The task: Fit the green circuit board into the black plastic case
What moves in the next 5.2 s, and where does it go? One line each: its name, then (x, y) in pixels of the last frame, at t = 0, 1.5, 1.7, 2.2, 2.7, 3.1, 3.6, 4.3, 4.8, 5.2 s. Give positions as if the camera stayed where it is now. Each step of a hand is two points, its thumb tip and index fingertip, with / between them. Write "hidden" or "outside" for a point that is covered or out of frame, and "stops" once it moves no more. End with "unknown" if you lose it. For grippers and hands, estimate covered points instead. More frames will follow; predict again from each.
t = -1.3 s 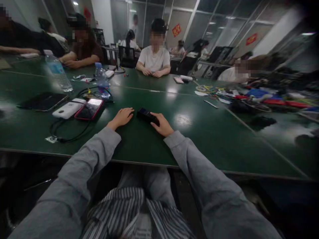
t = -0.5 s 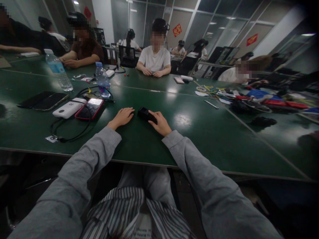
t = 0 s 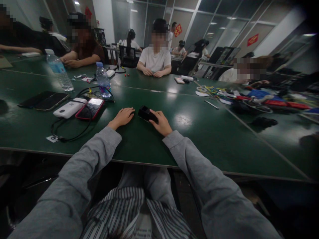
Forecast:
black plastic case: (148, 115) (162, 111) (163, 111) (162, 111) (162, 111) (162, 111) (162, 111) (161, 111) (153, 111) (150, 113)
right hand: (150, 120)/(150, 109) (164, 116)/(165, 107) (164, 116)/(165, 107) (164, 116)/(165, 107) (164, 116)/(165, 107) (164, 116)/(165, 107) (164, 116)/(165, 107) (161, 116)/(164, 107) (154, 116)/(156, 107) (152, 119)/(152, 109)

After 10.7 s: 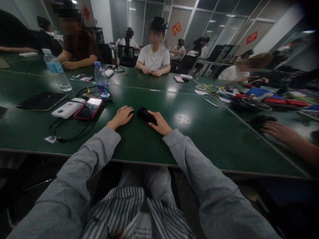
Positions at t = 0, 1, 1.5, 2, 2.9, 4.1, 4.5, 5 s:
black plastic case: (147, 116) (147, 116) (147, 115) (147, 115) (147, 116) (147, 115) (147, 115) (162, 105)
right hand: (150, 123)/(148, 111) (150, 123)/(148, 111) (150, 123)/(148, 111) (150, 123)/(148, 110) (150, 123)/(148, 111) (149, 123)/(148, 111) (150, 122)/(148, 110) (162, 113)/(165, 102)

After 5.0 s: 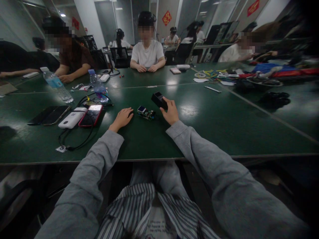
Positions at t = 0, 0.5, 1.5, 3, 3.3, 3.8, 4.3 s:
black plastic case: (159, 101) (157, 104) (156, 108) (146, 113) stops
right hand: (161, 109)/(163, 97) (160, 111)/(160, 101) (159, 114)/(158, 104) (150, 119)/(147, 108) stops

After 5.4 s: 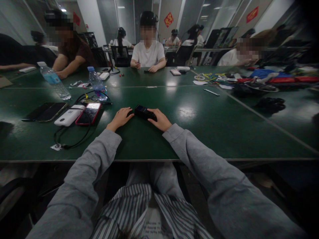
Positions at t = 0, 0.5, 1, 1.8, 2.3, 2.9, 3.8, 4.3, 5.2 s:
black plastic case: (146, 113) (145, 111) (150, 105) (152, 108) (152, 110) (152, 109) (152, 110) (154, 109) (145, 109)
right hand: (149, 120)/(147, 110) (149, 117)/(148, 107) (153, 112)/(154, 102) (155, 112)/(156, 105) (155, 115)/(155, 107) (156, 115)/(156, 107) (156, 116)/(156, 107) (157, 115)/(157, 107) (150, 116)/(151, 107)

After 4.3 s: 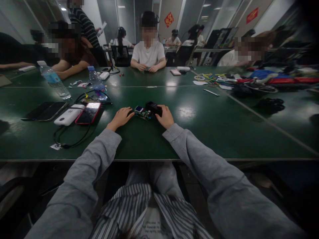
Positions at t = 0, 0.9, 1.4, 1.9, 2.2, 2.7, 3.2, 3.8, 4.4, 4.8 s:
black plastic case: (154, 109) (145, 109) (145, 111) stops
right hand: (157, 115)/(157, 106) (150, 115)/(151, 106) (149, 117)/(148, 109) stops

